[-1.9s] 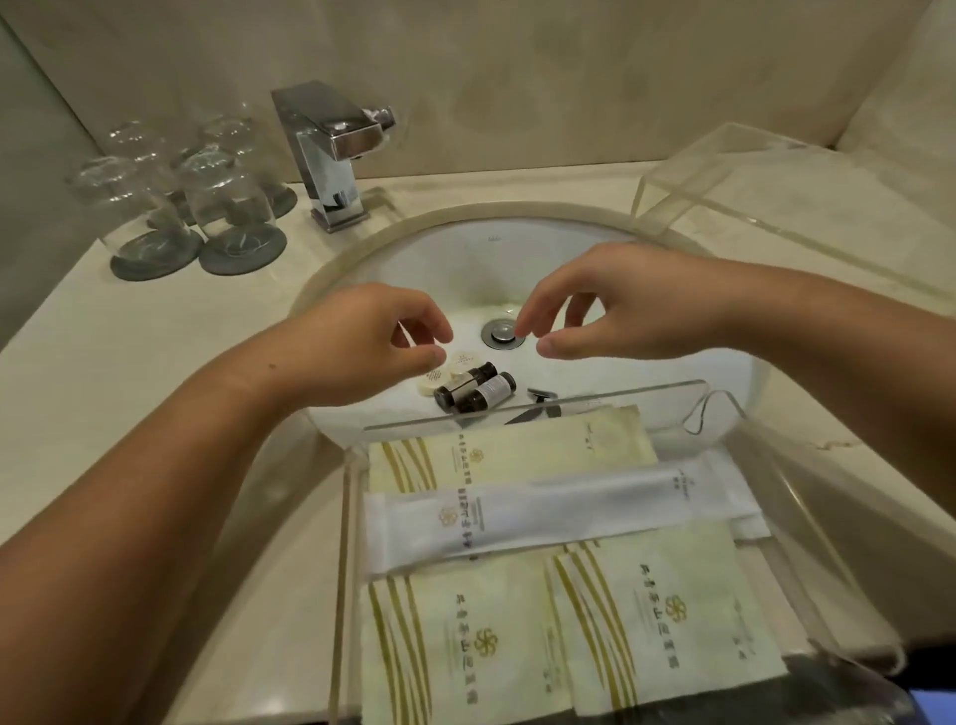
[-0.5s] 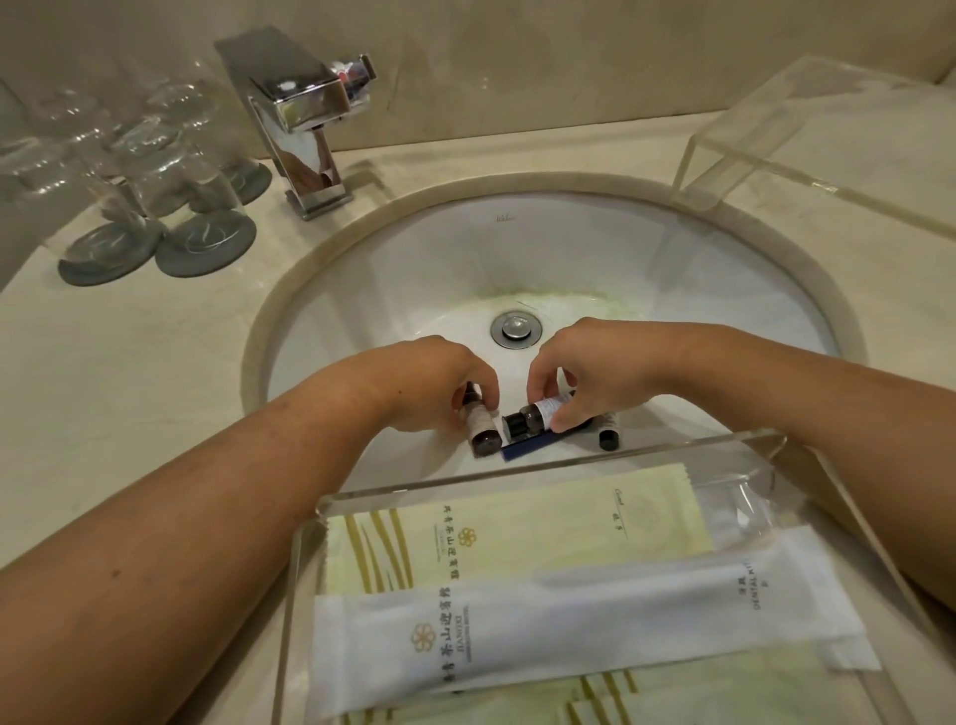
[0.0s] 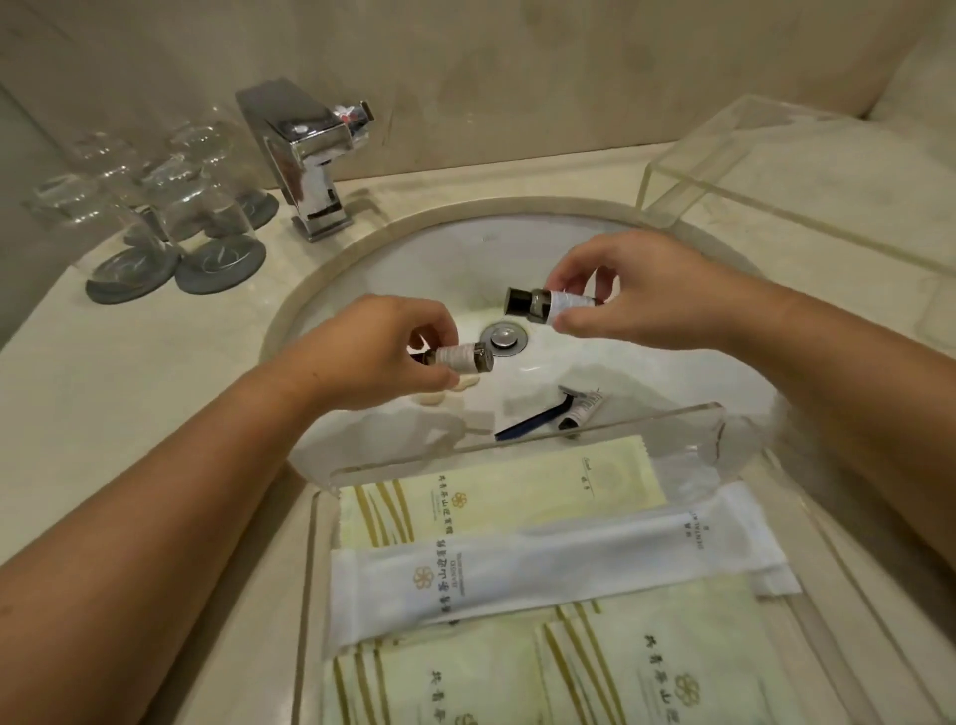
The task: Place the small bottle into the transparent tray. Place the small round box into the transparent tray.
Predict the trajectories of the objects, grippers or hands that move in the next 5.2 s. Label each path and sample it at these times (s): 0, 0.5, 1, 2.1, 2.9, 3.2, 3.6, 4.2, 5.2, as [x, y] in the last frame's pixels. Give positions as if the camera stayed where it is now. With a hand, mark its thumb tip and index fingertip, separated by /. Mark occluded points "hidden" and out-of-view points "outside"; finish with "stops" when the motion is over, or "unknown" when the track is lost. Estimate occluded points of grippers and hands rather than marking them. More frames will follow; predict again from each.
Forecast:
small dark bottle with white label: [456, 359] [444, 393] [441, 680] outside outside stops
small dark bottle with pale blue label: [556, 306] [605, 360] [665, 669] outside outside stops
small round white box: [429, 396] [429, 396] [429, 396] [429, 396] [429, 396] [429, 396] [429, 396] [433, 390] [531, 399]
small round white box: [463, 383] [463, 383] [463, 383] [463, 383] [463, 383] [463, 383] [463, 383] [477, 375] [703, 468]
left hand: [460, 379]/[455, 352] [460, 435]/[455, 386] outside/[439, 696] outside [381, 397]/[394, 382] [423, 393]/[426, 359] [440, 397]/[430, 351] [435, 414]/[431, 374] [493, 383]/[570, 369]
right hand: [554, 318]/[548, 302] [605, 385]/[585, 348] outside/[635, 683] outside [487, 375]/[473, 360] [504, 365]/[487, 355] [491, 391]/[451, 360] [479, 390]/[460, 368] [737, 522]/[635, 425]

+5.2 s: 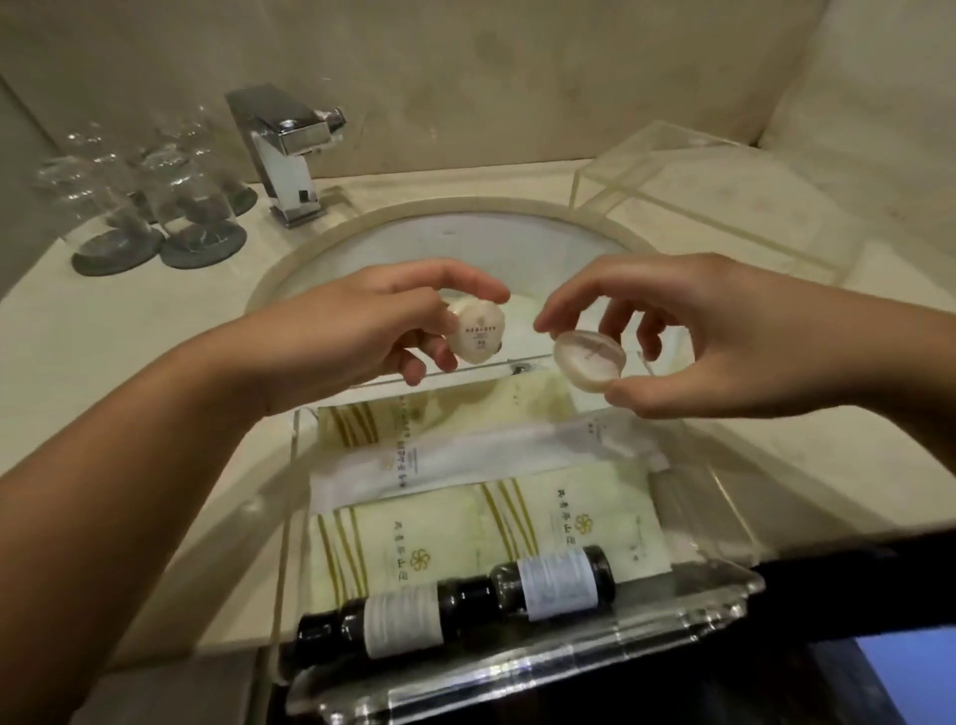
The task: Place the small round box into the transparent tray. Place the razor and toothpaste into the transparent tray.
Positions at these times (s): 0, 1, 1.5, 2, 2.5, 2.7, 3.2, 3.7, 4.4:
small round white box: [475, 329] [549, 441] [557, 443] [634, 458] [645, 472] [648, 472] [642, 466] stops
small round white box: [589, 359] [682, 516] [672, 523] [676, 535] [680, 537] [679, 538] stops
left hand: [447, 319]/[504, 307] [558, 488]/[597, 412] [577, 486]/[593, 406] [658, 500]/[670, 423] [647, 501]/[655, 441] [654, 501]/[658, 440] [589, 377]/[595, 334] [433, 329]/[444, 321] [492, 390]/[476, 388]
right hand: [612, 396]/[541, 327] [670, 586]/[669, 480] [688, 568]/[624, 497] [659, 588]/[658, 499] [653, 584]/[667, 500] [656, 588]/[665, 497] [634, 393]/[616, 357] [553, 321]/[540, 313] [539, 382]/[528, 364]

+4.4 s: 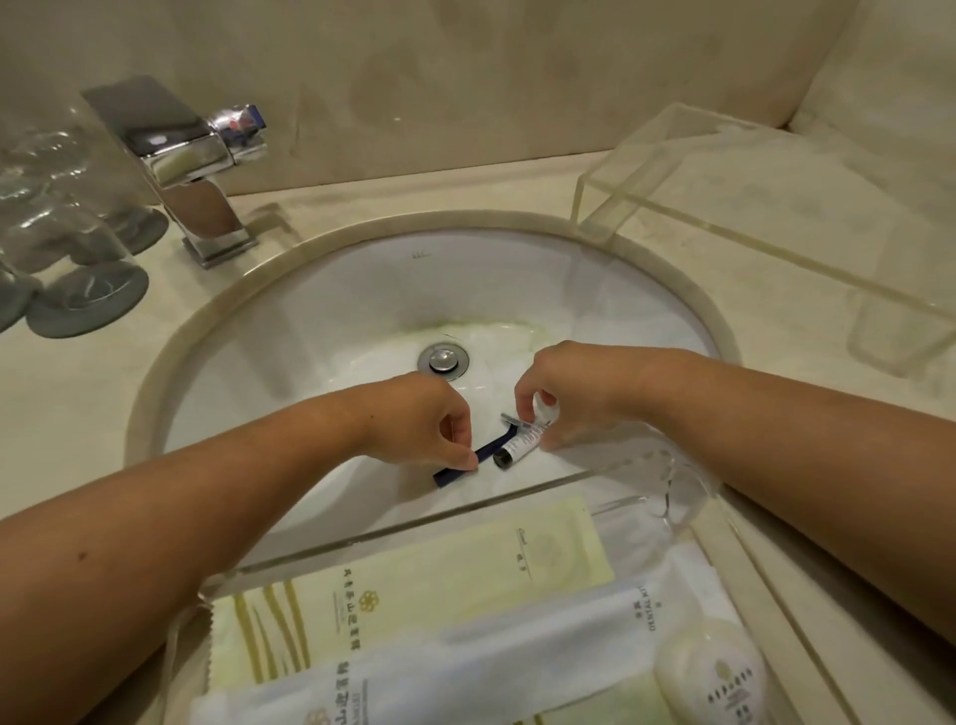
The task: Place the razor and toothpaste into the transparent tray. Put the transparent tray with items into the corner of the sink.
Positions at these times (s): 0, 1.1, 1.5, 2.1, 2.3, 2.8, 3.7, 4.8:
small round white box: [714, 676] [714, 676] [714, 676] [714, 676] [714, 676] [714, 676] [714, 676] [773, 663]
dark blue razor: [478, 454] [405, 431] outside outside outside outside outside outside
small white toothpaste tube: [521, 442] [622, 385] outside outside outside outside outside outside
transparent tray: [485, 635] [485, 635] [485, 635] [485, 635] [485, 635] [485, 635] [485, 635] [514, 588]
left hand: [478, 460]/[459, 455] [376, 464]/[350, 440] outside outside outside outside outside outside
right hand: [536, 444]/[521, 418] [647, 400]/[629, 354] outside outside outside outside outside/[516, 717] outside/[795, 605]

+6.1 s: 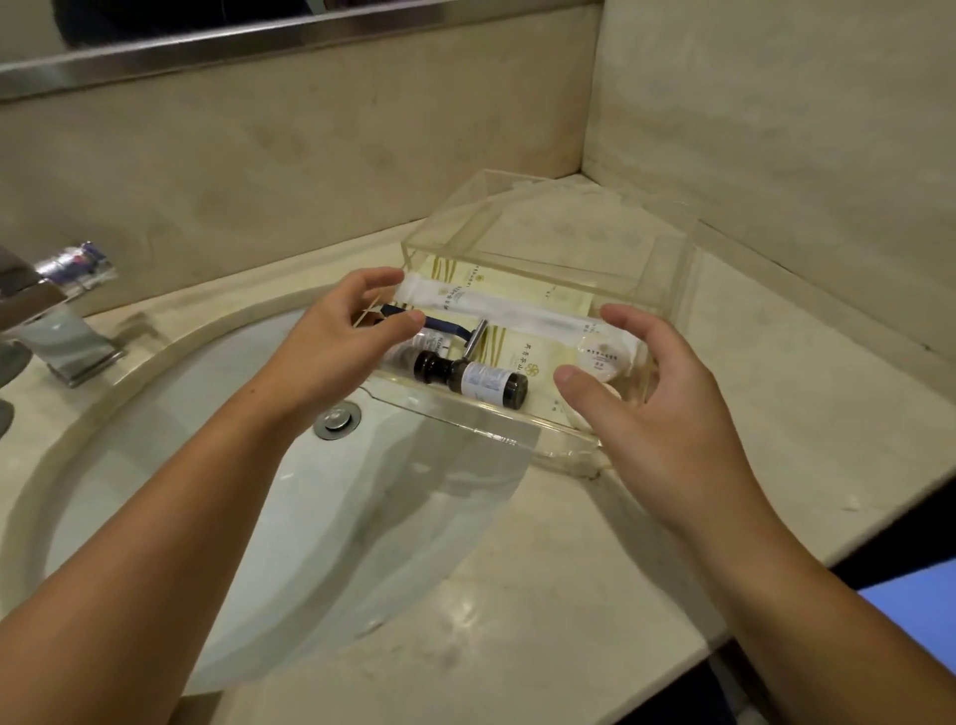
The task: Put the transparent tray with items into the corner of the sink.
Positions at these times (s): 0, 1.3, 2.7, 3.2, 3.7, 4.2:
small dark bottle with white label: [403, 356] [423, 293] [459, 248] [486, 249] [509, 253] [508, 227]
small dark bottle with pale blue label: [480, 381] [482, 315] [532, 269] [562, 251] [589, 239] [575, 205]
small round white box: [603, 354] hidden [628, 259] [638, 230] hidden hidden
small round white box: hidden [582, 355] [616, 299] [643, 255] [648, 232] [626, 197]
dark blue razor: [435, 323] [461, 269] [493, 225] [498, 224] [506, 228] [498, 205]
small white toothpaste tube: [427, 341] [448, 280] [483, 237] [493, 234] [503, 240] [500, 216]
transparent tray: [508, 351] [515, 293] [546, 246] [551, 230] [550, 226] [538, 206]
clear acrylic tray cover: [556, 247] [556, 247] [556, 247] [560, 229] [563, 225] [548, 206]
left hand: [421, 313]/[411, 269] [438, 256]/[449, 255] [487, 270]/[475, 227] [480, 270]/[475, 238] [476, 278]/[483, 255] [488, 249]/[489, 234]
right hand: [560, 369]/[600, 304] [532, 394]/[563, 320] [587, 322]/[600, 261] [643, 285]/[631, 251] [590, 283]/[648, 226] [552, 255]/[620, 191]

